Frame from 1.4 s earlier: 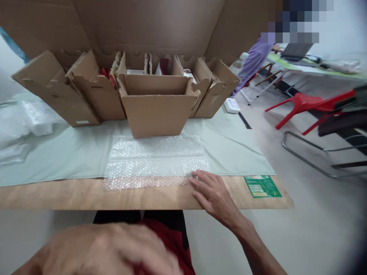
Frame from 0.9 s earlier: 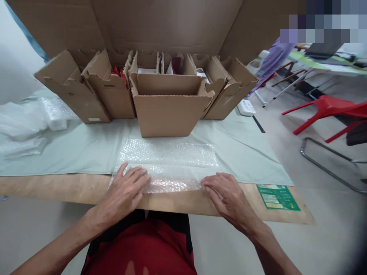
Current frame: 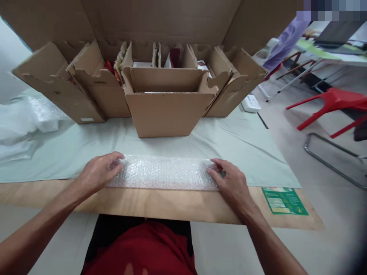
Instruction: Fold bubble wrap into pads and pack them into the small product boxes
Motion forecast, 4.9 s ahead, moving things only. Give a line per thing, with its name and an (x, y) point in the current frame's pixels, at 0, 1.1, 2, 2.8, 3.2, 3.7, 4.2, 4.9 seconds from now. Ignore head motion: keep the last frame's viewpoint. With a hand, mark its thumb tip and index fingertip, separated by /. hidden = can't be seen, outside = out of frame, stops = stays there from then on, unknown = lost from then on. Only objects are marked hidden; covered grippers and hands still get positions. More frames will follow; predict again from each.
clear bubble wrap sheet: (165, 173) (133, 186) (119, 158) (126, 166) (126, 173) (129, 171) (128, 193) (172, 171)
left hand: (122, 164)/(122, 160) (124, 144)/(127, 136) (113, 181)/(119, 173) (115, 185)/(118, 178) (112, 191)/(117, 185) (107, 191)/(108, 177) (122, 189)/(129, 178) (146, 160)/(144, 134)
right hand: (210, 167)/(210, 161) (156, 215)/(145, 206) (147, 182)/(133, 176) (138, 189)/(132, 182) (139, 188)/(132, 180) (138, 178)/(134, 171) (138, 180)/(136, 171) (171, 167)/(171, 168)

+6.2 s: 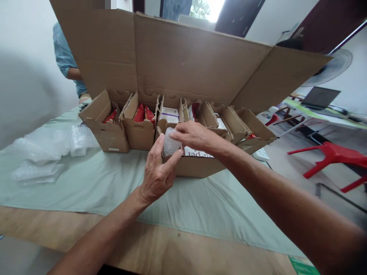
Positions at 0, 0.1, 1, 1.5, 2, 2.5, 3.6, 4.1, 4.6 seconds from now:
clear bubble wrap sheet: (171, 143) (171, 143) (168, 144) (169, 143) (156, 201) (164, 203) (229, 228) (285, 256) (311, 196)
cardboard box with Su-per Meal carton: (194, 154) (193, 154) (193, 154) (193, 154) (192, 201) (207, 197) (235, 201) (294, 225) (302, 190)
left hand: (169, 161)/(185, 150) (169, 161)/(185, 149) (167, 160)/(178, 143) (172, 164)/(163, 143) (166, 225)/(155, 197) (175, 227)/(163, 192) (215, 234)/(208, 215) (239, 241)/(243, 215) (256, 212)/(260, 191)
right hand: (171, 135)/(177, 142) (172, 135)/(175, 143) (170, 141)/(169, 143) (230, 163)/(230, 152) (228, 226)/(226, 200) (236, 221)/(234, 196) (267, 204)/(252, 189) unknown

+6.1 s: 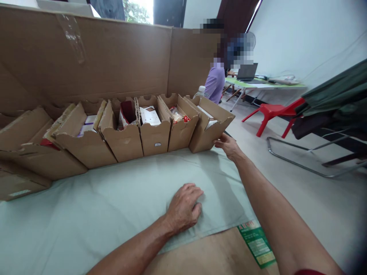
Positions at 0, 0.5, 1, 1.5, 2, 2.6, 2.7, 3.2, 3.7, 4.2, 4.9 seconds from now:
cardboard box with Su-per Meal carton: (208, 126) (196, 119) stops
cardboard box with red cracker bag: (181, 122) (181, 122) (200, 162) (254, 259) (100, 183) (112, 157) (109, 156) (92, 168) stops
left hand: (197, 205)/(205, 194) (197, 204)/(205, 196) (166, 183)/(156, 159) (171, 247)/(173, 203) (78, 215)/(75, 188) (91, 198)/(84, 172) (88, 197)/(79, 171) outside unknown
right hand: (211, 141)/(211, 135) (191, 131)/(191, 115) (224, 186)/(217, 182) outside/(291, 261) (153, 192)/(158, 180) (147, 176)/(153, 173) (147, 178)/(151, 170) (145, 177)/(152, 172) (148, 176)/(151, 172) (135, 194)/(140, 186) (45, 274)/(57, 274)

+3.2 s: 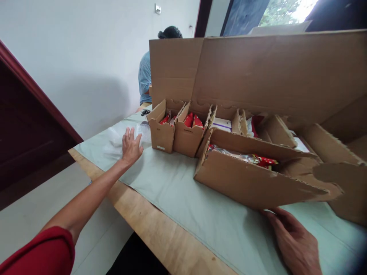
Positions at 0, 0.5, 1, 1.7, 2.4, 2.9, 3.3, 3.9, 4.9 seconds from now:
clear bubble wrap sheet: (139, 134) (126, 128) (177, 181) (202, 231) (201, 249) (201, 251) (201, 248) (208, 236) (213, 240)
left hand: (141, 146)/(143, 136) (115, 120)/(117, 124) (164, 165)/(167, 165) (216, 254)/(212, 215) (177, 205)/(176, 181) (178, 236)/(189, 217) outside/(193, 258) (178, 219)/(179, 219) (182, 218)/(181, 201)
right hand: (268, 213)/(268, 209) (267, 212)/(266, 208) (302, 237)/(292, 228) (209, 228)/(208, 234) (249, 243)/(247, 219) (234, 267)/(228, 239) outside (254, 268)/(248, 269) (254, 256)/(255, 238)

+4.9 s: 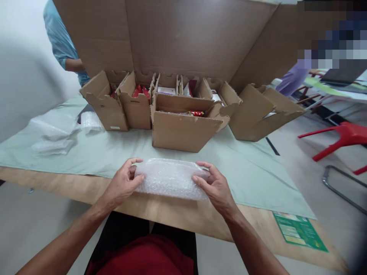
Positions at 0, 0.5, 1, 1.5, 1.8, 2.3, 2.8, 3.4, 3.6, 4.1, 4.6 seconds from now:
clear bubble wrap sheet: (170, 179) (160, 188) (160, 186) (155, 175) (155, 174) (160, 175) (157, 184) (182, 180) (189, 178) (251, 100) (196, 129)
left hand: (144, 175)/(144, 164) (145, 159)/(152, 148) (154, 225)/(162, 204) (148, 189)/(150, 172) (148, 196)/(151, 179) (143, 176)/(142, 166) (155, 180)/(146, 165) (167, 145)/(170, 117) (167, 120)/(174, 113) (163, 138)/(172, 135) (164, 138)/(172, 134)
right hand: (193, 175)/(195, 165) (172, 208)/(169, 183) (173, 195)/(164, 199) (163, 205)/(152, 194) (165, 192)/(154, 191) (166, 181)/(163, 170) (167, 191)/(165, 179) (186, 176)/(184, 171) (193, 173)/(192, 169) (245, 105)/(264, 89) (204, 126)/(201, 130)

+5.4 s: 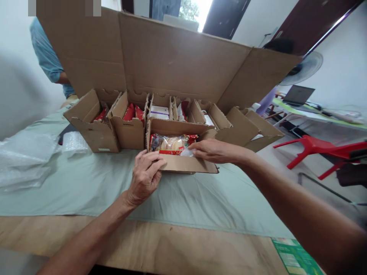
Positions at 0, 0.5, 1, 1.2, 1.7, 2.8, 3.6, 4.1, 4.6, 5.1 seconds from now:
cardboard box with red cracker bag: (179, 148) (179, 150) (180, 151) (180, 152) (155, 157) (198, 200) (229, 203) (237, 199) (264, 207) (255, 171)
clear bubble wrap sheet: (188, 152) (190, 153) hidden hidden hidden (227, 203) hidden hidden hidden hidden
left hand: (159, 167)/(168, 162) (159, 166)/(169, 161) (157, 156)/(145, 138) (165, 154)/(157, 142) (128, 180)/(120, 157) (169, 263)/(167, 232) (194, 190)/(190, 170) (198, 193)/(193, 170) (217, 197)/(211, 168) (232, 176)/(222, 160)
right hand: (195, 151)/(191, 156) (194, 152)/(191, 157) (210, 166)/(210, 154) (205, 156)/(198, 149) (187, 185)/(188, 166) (231, 211)/(230, 192) (235, 265)/(265, 239) (241, 240)/(244, 232) (250, 237)/(261, 231) (245, 201)/(283, 191)

